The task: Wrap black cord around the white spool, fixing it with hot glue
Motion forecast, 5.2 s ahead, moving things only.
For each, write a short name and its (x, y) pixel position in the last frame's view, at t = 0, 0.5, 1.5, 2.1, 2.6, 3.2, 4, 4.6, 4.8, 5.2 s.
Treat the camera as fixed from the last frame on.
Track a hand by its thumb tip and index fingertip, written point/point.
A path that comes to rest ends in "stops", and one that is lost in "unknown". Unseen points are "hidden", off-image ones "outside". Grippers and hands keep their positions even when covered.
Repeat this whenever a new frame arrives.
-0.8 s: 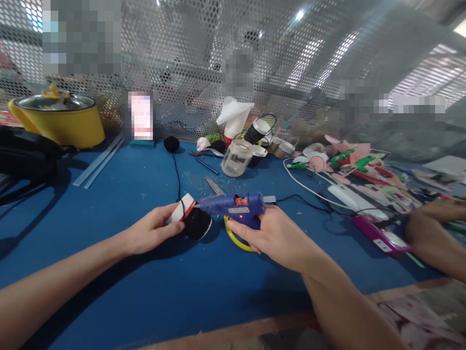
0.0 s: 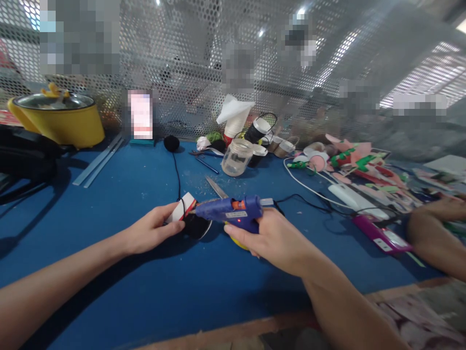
white spool wrapped in black cord: (190, 216) (192, 216) (192, 216) (192, 217) (191, 217) (191, 218) (193, 220) (198, 224) (199, 226) (200, 227)
blue hot glue gun: (234, 212) (236, 200) (235, 198) (255, 159) (251, 145) stops
black cord strand: (178, 184) (178, 184) (178, 184) (178, 184) (178, 184) (178, 184) (191, 179) (205, 186) (207, 189) (206, 193)
left hand: (188, 221)/(194, 219) (186, 221)/(194, 219) (187, 223)/(194, 219) (187, 222)/(189, 222) (185, 222)/(187, 223) (187, 226)/(190, 224) (189, 227)/(194, 224) (192, 231)/(199, 230) (192, 232)/(201, 230) (193, 236)/(201, 234)
right hand: (227, 225)/(237, 238) (230, 215)/(249, 232) (230, 214)/(251, 232) (246, 167)/(251, 173) (248, 134)/(246, 148) (197, 179)/(204, 192) (191, 190)/(195, 194) (208, 194)/(209, 197) (207, 197)/(209, 202) (205, 199)/(207, 206)

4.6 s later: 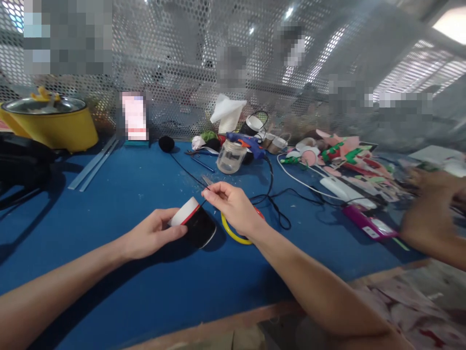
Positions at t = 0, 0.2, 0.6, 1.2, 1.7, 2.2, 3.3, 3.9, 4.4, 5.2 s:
white spool wrapped in black cord: (195, 222) (196, 223) (197, 224) (196, 222) (188, 222) (189, 219) (186, 220) (195, 217) (209, 239) (210, 244)
black cord strand: (201, 185) (203, 188) (202, 191) (200, 191) (192, 196) (192, 194) (188, 195) (183, 186) (183, 186) (181, 192)
left hand: (190, 228)/(196, 227) (190, 230)/(199, 227) (191, 233)/(199, 231) (191, 237)/(196, 231) (196, 228)/(193, 227) (192, 227)/(192, 224) (191, 220)/(190, 225) (190, 220)/(190, 223) (200, 244)/(199, 248) (201, 247)/(206, 247)
right hand: (204, 192)/(205, 195) (203, 195)/(205, 200) (202, 198)/(204, 204) (204, 197)/(206, 207) (195, 207)/(197, 213) (198, 204)/(200, 211) (194, 208)/(195, 214) (218, 182)/(220, 183) (193, 182)/(184, 193) (152, 143)/(149, 163)

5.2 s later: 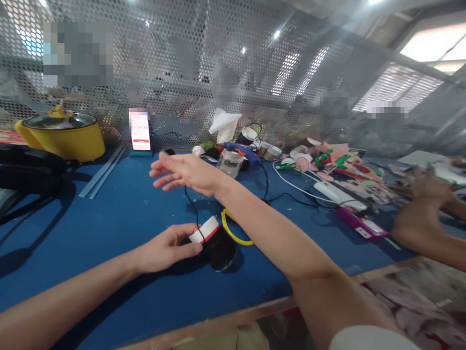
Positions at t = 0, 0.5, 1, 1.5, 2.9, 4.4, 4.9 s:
white spool wrapped in black cord: (214, 243) (199, 213) (195, 211) (192, 210) stops
blue hot glue gun: (245, 153) (245, 153) (243, 152) (246, 139) (224, 212) (225, 213) (229, 206)
black cord strand: (188, 195) (182, 184) stops
left hand: (206, 246)/(211, 246) (193, 218)/(194, 221) (190, 218)/(190, 221) (187, 215)/(189, 217) (188, 213)/(185, 219) (187, 213)/(187, 218) (188, 212)/(190, 210)
right hand: (162, 153)/(159, 171) (229, 164)/(232, 170) (240, 152)/(244, 157) (240, 154)/(243, 157) (221, 221)/(220, 221) (222, 222)/(223, 225) (225, 215)/(230, 224)

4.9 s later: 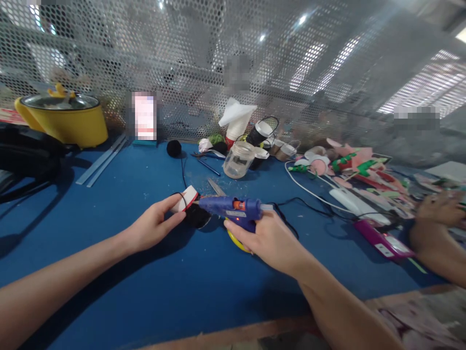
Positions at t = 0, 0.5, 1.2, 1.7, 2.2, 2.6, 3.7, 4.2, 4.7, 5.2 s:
blue hot glue gun: (234, 209) (237, 199) (237, 194) (238, 196) (241, 194) (239, 198) (230, 213) (237, 197) (235, 195) (227, 214)
right hand: (229, 218)/(234, 229) (229, 213)/(238, 224) (229, 211)/(239, 222) (230, 212)/(241, 223) (231, 210)/(240, 221) (230, 213)/(239, 223) (224, 224)/(234, 237) (228, 213)/(237, 223) (228, 211)/(239, 223) (221, 225)/(223, 230)

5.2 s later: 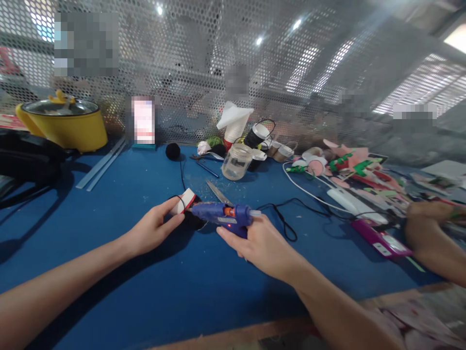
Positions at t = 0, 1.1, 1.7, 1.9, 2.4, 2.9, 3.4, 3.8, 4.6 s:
white spool wrapped in black cord: (190, 209) (192, 208) (191, 208) (190, 208) (191, 215) (194, 213) (202, 221) (202, 224) (207, 226)
blue hot glue gun: (225, 216) (236, 187) (250, 149) (250, 150) (254, 149) stops
black cord strand: (182, 181) (182, 181) (182, 181) (182, 181) (181, 183) (187, 192) (207, 189) (209, 188) (206, 196)
left hand: (186, 213)/(192, 209) (186, 213)/(191, 206) (184, 213)/(190, 204) (184, 213)/(190, 202) (186, 217)/(189, 213) (188, 216)/(193, 205) (196, 223)/(200, 219) (196, 227)/(198, 228) (196, 230)/(202, 229)
right hand: (220, 227)/(222, 232) (227, 202)/(232, 212) (248, 142)/(249, 149) (250, 142)/(253, 152) (168, 203)/(182, 202) (190, 189)/(193, 194) (221, 195)/(218, 188) (222, 195)/(221, 189) (217, 203)/(213, 199)

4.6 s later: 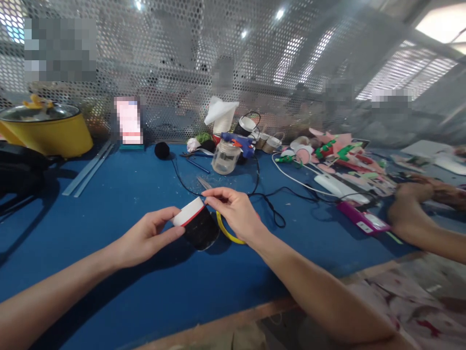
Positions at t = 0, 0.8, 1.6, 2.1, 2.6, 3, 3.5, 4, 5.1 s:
white spool wrapped in black cord: (197, 223) (190, 210) (185, 218) (188, 221) (189, 225) (187, 223) (190, 226) (190, 225) (193, 213)
black cord strand: (195, 193) (178, 181) (178, 181) (185, 193) (192, 190) (194, 188) (192, 193) (192, 192) (197, 185)
left hand: (186, 227)/(192, 226) (182, 218)/(185, 218) (186, 223)/(187, 220) (187, 232)/(188, 232) (188, 231)/(191, 229) (188, 228)/(188, 227) (190, 234)/(195, 229) (192, 234)/(190, 229) (196, 221)/(194, 222)
right hand: (206, 199)/(202, 195) (200, 211)/(194, 198) (185, 238)/(182, 205) (189, 201)/(188, 206) (198, 197)/(199, 202) (203, 196)/(203, 200) (198, 199)/(200, 205) (198, 201)/(201, 206) (204, 195)/(206, 198)

